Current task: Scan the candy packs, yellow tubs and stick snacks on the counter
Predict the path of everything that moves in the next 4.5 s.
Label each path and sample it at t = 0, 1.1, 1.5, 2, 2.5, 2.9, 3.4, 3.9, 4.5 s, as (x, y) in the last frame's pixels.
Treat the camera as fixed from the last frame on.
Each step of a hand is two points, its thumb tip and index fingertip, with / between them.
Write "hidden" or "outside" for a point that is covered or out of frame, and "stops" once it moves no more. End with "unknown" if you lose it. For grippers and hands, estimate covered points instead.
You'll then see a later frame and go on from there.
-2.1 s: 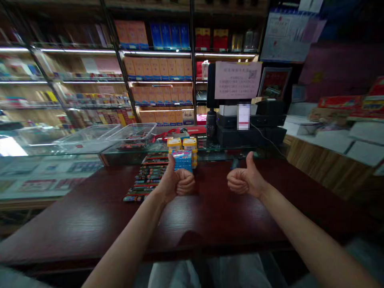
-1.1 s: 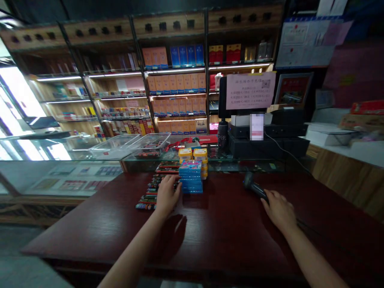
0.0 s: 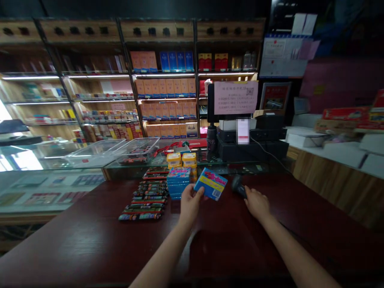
black handheld barcode scanner: (239, 186) (233, 203) (235, 204) (250, 183) (255, 185) (253, 182) (252, 180) (252, 182) (253, 193)
blue and pink candy pack: (211, 184) (208, 187) (209, 187) (212, 182) (219, 191) (221, 188) (226, 182) (230, 177) (231, 178)
left hand: (205, 187)/(201, 189) (209, 194)/(204, 194) (210, 193)/(205, 194) (210, 191)/(212, 190) (221, 203)/(219, 196) (215, 196)/(216, 192) (220, 187)/(220, 186) (224, 181)/(225, 180) (187, 181)/(186, 175)
right hand: (248, 199)/(246, 188) (242, 234)/(248, 235) (240, 234)/(245, 231) (258, 205)/(258, 194) (265, 204)/(264, 192) stops

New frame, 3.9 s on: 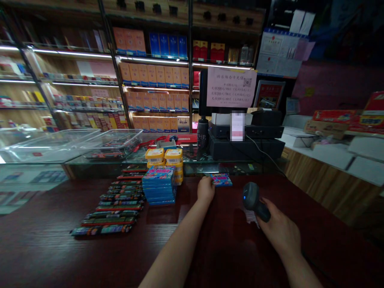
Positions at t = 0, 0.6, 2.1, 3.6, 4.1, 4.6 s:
black handheld barcode scanner: (254, 202) (251, 204) (239, 228) (253, 206) stops
blue and pink candy pack: (159, 173) (160, 174) (193, 190) (220, 177) stops
left hand: (213, 184)/(214, 183) (167, 186)/(166, 177) (190, 198)/(186, 201) (212, 184)/(212, 180) (206, 182)/(209, 181) (168, 189)/(169, 181)
right hand: (260, 211)/(262, 200) (259, 214)/(260, 201) (237, 247)/(240, 230) (260, 216)/(261, 205) (259, 219)/(260, 208) (259, 220)/(260, 209)

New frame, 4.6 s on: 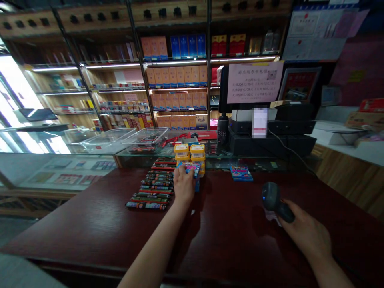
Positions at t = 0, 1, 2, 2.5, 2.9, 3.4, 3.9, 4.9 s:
black handheld barcode scanner: (275, 201) (259, 209) (263, 204) (268, 203) (269, 202) (269, 202) (270, 202) (269, 207)
blue and pink candy pack: (190, 168) (214, 179) (218, 177) (241, 169) (240, 168) (241, 167) (242, 168) (241, 170)
left hand: (194, 177)/(195, 170) (214, 184)/(209, 186) (216, 184)/(214, 182) (237, 174)/(237, 175) (233, 173)/(232, 167) (235, 174)/(235, 170) (234, 176)/(236, 172) (196, 179)/(192, 172)
right hand: (280, 212)/(282, 202) (253, 223)/(256, 212) (274, 213)/(271, 200) (277, 213)/(275, 200) (280, 212)/(277, 199) (279, 212)/(276, 200) (279, 212)/(277, 201) (276, 216)/(275, 206)

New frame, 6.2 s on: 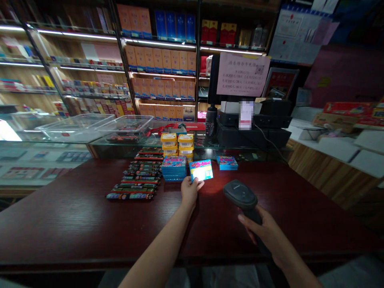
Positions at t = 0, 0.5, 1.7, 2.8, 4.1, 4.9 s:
black handheld barcode scanner: (244, 200) (243, 193) (248, 192) (249, 194) (244, 200) (239, 195)
blue and pink candy pack: (201, 170) (204, 171) (227, 158) stops
blue and pink candy pack: (174, 162) (174, 162) (174, 162) (174, 162) (203, 172) (205, 172)
left hand: (199, 177)/(196, 179) (203, 179)/(198, 180) (220, 164)/(220, 161) (200, 167)/(202, 162) (199, 176)/(195, 179) (202, 177)/(196, 178)
right hand: (238, 214)/(239, 209) (249, 202)/(248, 193) (257, 200)/(254, 189) (256, 202)/(255, 191) (240, 214)/(239, 209) (249, 203)/(245, 190)

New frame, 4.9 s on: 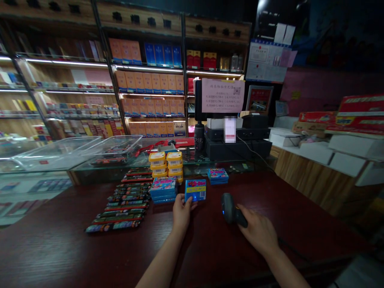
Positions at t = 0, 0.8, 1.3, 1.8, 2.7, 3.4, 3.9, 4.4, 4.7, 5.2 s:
black handheld barcode scanner: (232, 211) (232, 217) (231, 216) (232, 215) (233, 219) (233, 217) (225, 212) (225, 214) (224, 215) (227, 218)
blue and pink candy pack: (196, 190) (211, 175) (222, 170) (218, 170) stops
blue and pink candy pack: (163, 184) (163, 184) (163, 184) (163, 184) (163, 184) (177, 188) (186, 190) (187, 190) (188, 191) (201, 178)
left hand: (193, 196)/(188, 198) (204, 182)/(206, 179) (222, 176)/(223, 178) (214, 176)/(213, 176) (178, 194)/(173, 183) (173, 196)/(173, 194) (185, 197)/(180, 200) (185, 197)/(180, 201) (190, 200)/(182, 200) (194, 185)/(197, 182)
right hand: (242, 219)/(238, 206) (244, 224)/(237, 209) (244, 225)/(236, 209) (242, 223)/(237, 209) (243, 227)/(239, 213) (243, 225)/(238, 211) (224, 228)/(225, 216) (223, 231)/(224, 219) (235, 226)/(229, 211) (238, 226)/(233, 212)

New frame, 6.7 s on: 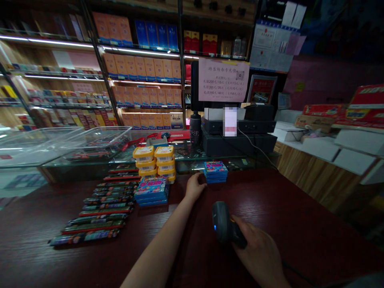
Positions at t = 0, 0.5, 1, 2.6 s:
left hand: (205, 184)/(204, 174) (212, 184)/(204, 169) (213, 184)/(206, 169) (155, 201)/(159, 199)

